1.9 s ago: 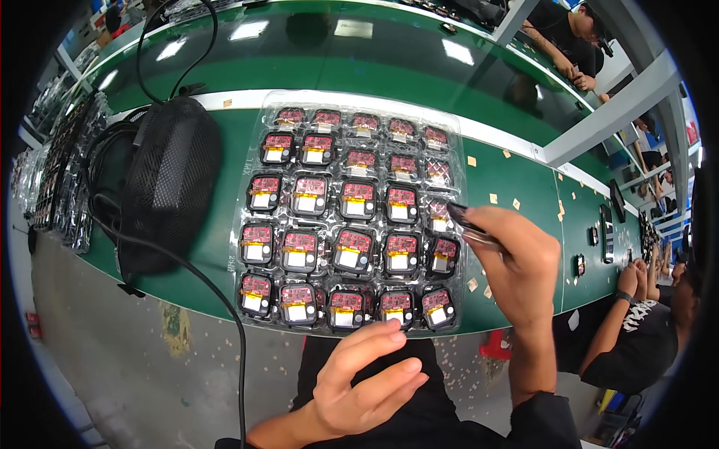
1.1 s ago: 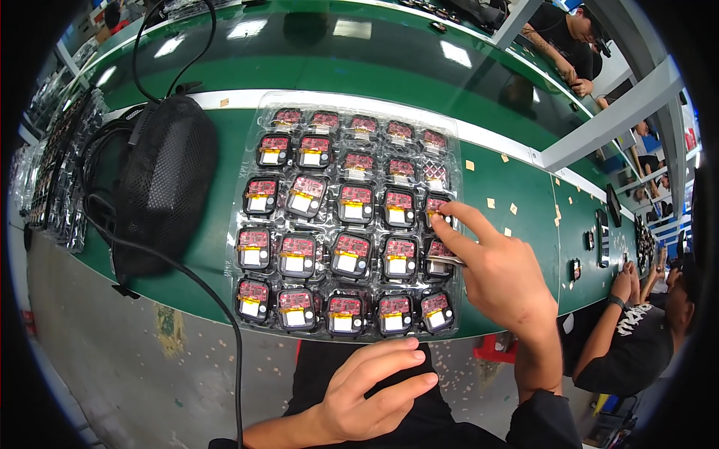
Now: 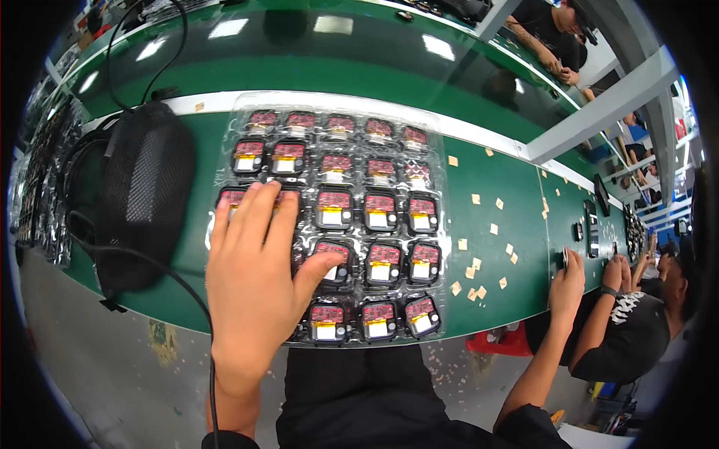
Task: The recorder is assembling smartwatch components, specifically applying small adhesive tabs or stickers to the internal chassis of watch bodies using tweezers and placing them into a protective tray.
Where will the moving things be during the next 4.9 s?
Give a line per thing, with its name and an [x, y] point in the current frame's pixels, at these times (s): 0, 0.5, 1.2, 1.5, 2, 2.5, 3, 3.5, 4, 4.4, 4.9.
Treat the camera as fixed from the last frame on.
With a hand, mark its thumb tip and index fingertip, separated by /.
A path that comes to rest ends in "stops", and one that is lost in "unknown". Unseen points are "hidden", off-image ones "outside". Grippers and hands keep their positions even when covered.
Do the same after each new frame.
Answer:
metal tweezers: [547, 264] [567, 268] [550, 265] [520, 297] [463, 392] [428, 389] [425, 413] [421, 345] [392, 332] [388, 331] [383, 332]
black watch body with red circuit board: [561, 259] [558, 257] [545, 254] [515, 276] [408, 369] [383, 379] [394, 381] [381, 363] [374, 354] [369, 355] [366, 357]
left hand: [334, 254]/[286, 197] [318, 253]/[267, 196] [326, 234]/[276, 183] [336, 232]/[290, 173] [351, 397]/[383, 299] [353, 400]/[379, 317] [388, 393]/[399, 320] [381, 404]/[373, 321] [384, 392]/[368, 316] [380, 393]/[364, 317] [379, 389]/[360, 317]
right hand: [566, 270]/[569, 249] [565, 265]/[569, 255] [543, 260]/[548, 251] [500, 293]/[526, 267] [396, 388]/[431, 338] [396, 365]/[409, 331] [403, 361]/[394, 367] [401, 345]/[413, 314] [414, 337]/[398, 322] [407, 332]/[393, 318] [403, 335]/[393, 320]

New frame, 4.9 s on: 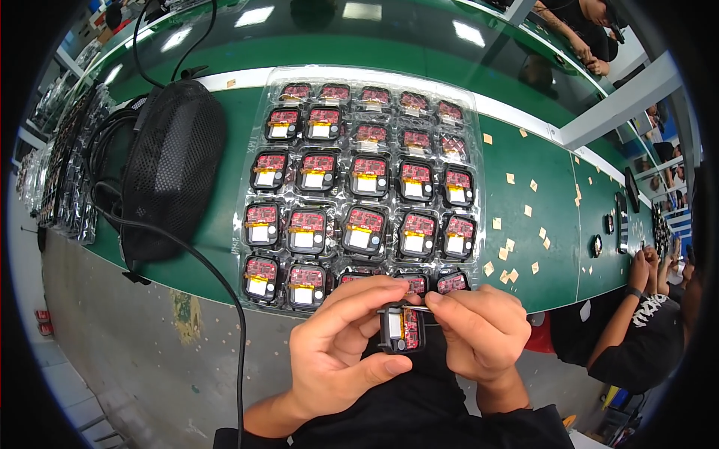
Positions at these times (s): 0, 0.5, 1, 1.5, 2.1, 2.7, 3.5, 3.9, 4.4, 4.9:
metal tweezers: [419, 308] [420, 310] [420, 312] [495, 368] [461, 167] [476, 190] [476, 185] [474, 188] [472, 187] [511, 215]
black watch body with red circuit board: [402, 329] [405, 329] [411, 330] [447, 325] [454, 138] stops
left hand: [410, 367]/[398, 287] [415, 364]/[401, 286] [422, 365]/[407, 290] [436, 351]/[438, 341] [423, 365]/[443, 355] [386, 307]/[403, 283] [352, 158]/[329, 108] [350, 157]/[332, 121] [348, 158]/[331, 119] [344, 161]/[323, 118]
right hand: [439, 313]/[431, 294] [448, 315]/[433, 296] [438, 314]/[428, 296] [443, 330]/[458, 312] [476, 168]/[460, 148] [499, 187]/[458, 152] [495, 183]/[455, 148] [494, 186]/[454, 151] [499, 186]/[457, 154] [523, 214]/[498, 163]

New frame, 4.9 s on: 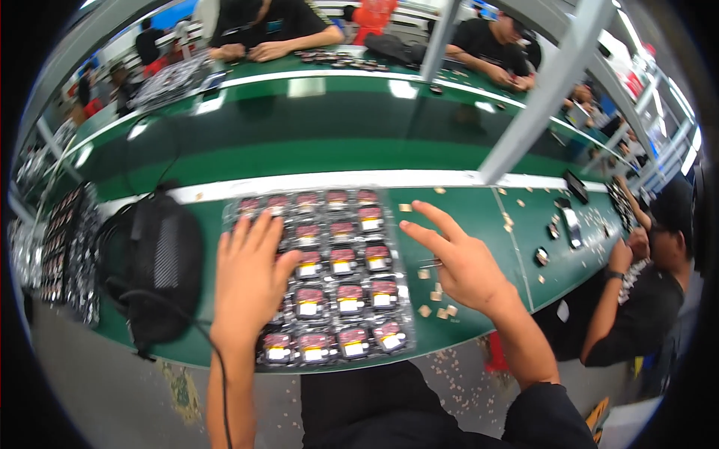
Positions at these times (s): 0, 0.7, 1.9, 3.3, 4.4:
metal tweezers: [431, 264] [539, 266] [417, 352] [388, 358] [385, 356]
black watch body with red circuit board: [541, 256] [535, 259] [362, 370] [354, 365] [352, 361]
left hand: [292, 253]/[273, 221] [376, 340]/[349, 273] [375, 417]/[354, 346] [367, 402]/[354, 339] [366, 388]/[353, 333]
right hand: [445, 259]/[408, 228] [530, 260]/[540, 259] [395, 383]/[399, 340] [394, 362]/[395, 350] [397, 353]/[394, 344]

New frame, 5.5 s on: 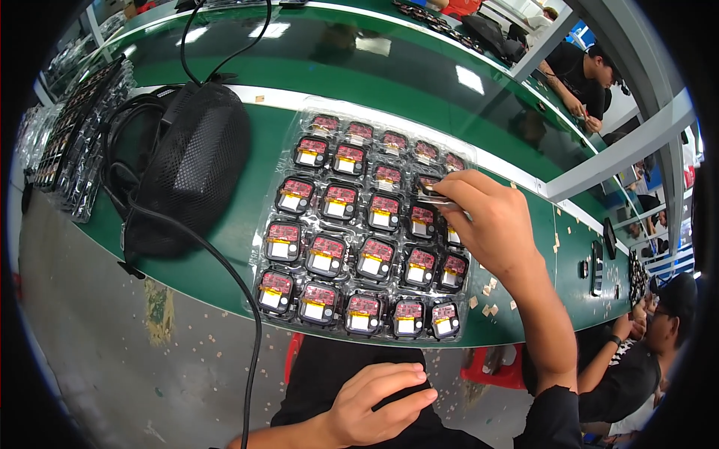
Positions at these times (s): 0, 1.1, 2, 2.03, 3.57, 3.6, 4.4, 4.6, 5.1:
metal tweezers: [436, 200] [426, 183] [480, 226] [491, 232] [460, 372] [458, 373] [434, 401] [422, 381] [409, 354]
black watch body with red circuit board: [583, 268] [583, 268] [583, 268] [583, 268] [427, 353] [427, 356] [418, 391] [421, 377] [405, 355]
left hand: [420, 399]/[430, 390] [410, 389]/[429, 378] [406, 387]/[422, 379] [405, 385]/[420, 379] [417, 383]/[403, 322] [415, 384]/[406, 324] [389, 409]/[411, 365] [378, 407]/[398, 356] [403, 402]/[381, 333]
right hand: [449, 206]/[445, 188] [429, 191]/[430, 185] [473, 219]/[465, 192] [485, 224]/[479, 196] [410, 369]/[435, 330] [404, 373]/[429, 334] [408, 385]/[400, 376] [408, 389]/[406, 347] [408, 364]/[418, 347]

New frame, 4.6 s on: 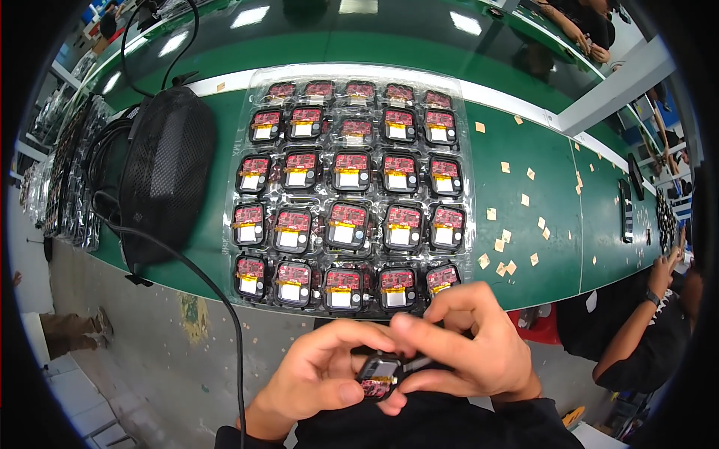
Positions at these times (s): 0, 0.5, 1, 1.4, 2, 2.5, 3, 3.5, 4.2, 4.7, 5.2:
metal tweezers: [418, 364] [401, 333] [397, 334] [397, 330] [415, 325] [399, 331] stops
black watch body with red circuit board: [380, 376] [349, 348] [353, 349] [351, 348] [349, 347] [352, 355] [345, 348] stops
left hand: [355, 399]/[385, 337] [390, 392]/[354, 313] [398, 384]/[364, 324] unknown
right hand: [406, 372]/[393, 326] [403, 344]/[410, 326] [403, 340]/[405, 330] [404, 337]/[405, 325] [407, 332]/[415, 317] [402, 338]/[410, 327] stops

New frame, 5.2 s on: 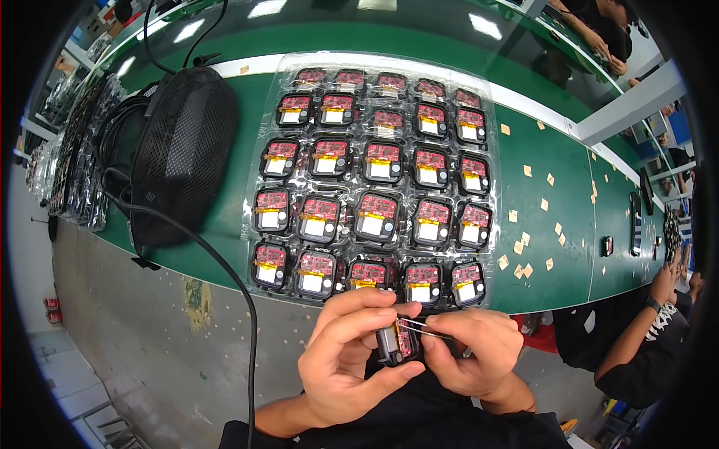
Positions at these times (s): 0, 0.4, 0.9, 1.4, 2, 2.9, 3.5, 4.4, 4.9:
metal tweezers: [421, 327] [421, 329] [421, 331] [422, 329] [425, 326] [423, 327] [419, 326] [451, 329] [537, 254]
black watch body with red circuit board: [400, 345] [399, 346] [400, 349] [403, 348] [405, 344] [401, 344] [397, 343] [384, 343] [387, 146]
right hand: [422, 334]/[431, 323] [424, 335]/[431, 325] [423, 338]/[427, 329] [423, 339]/[429, 328] [424, 335]/[432, 325] [432, 329]/[436, 324] [423, 332]/[434, 323] [446, 334]/[459, 320] [532, 263]/[538, 254]

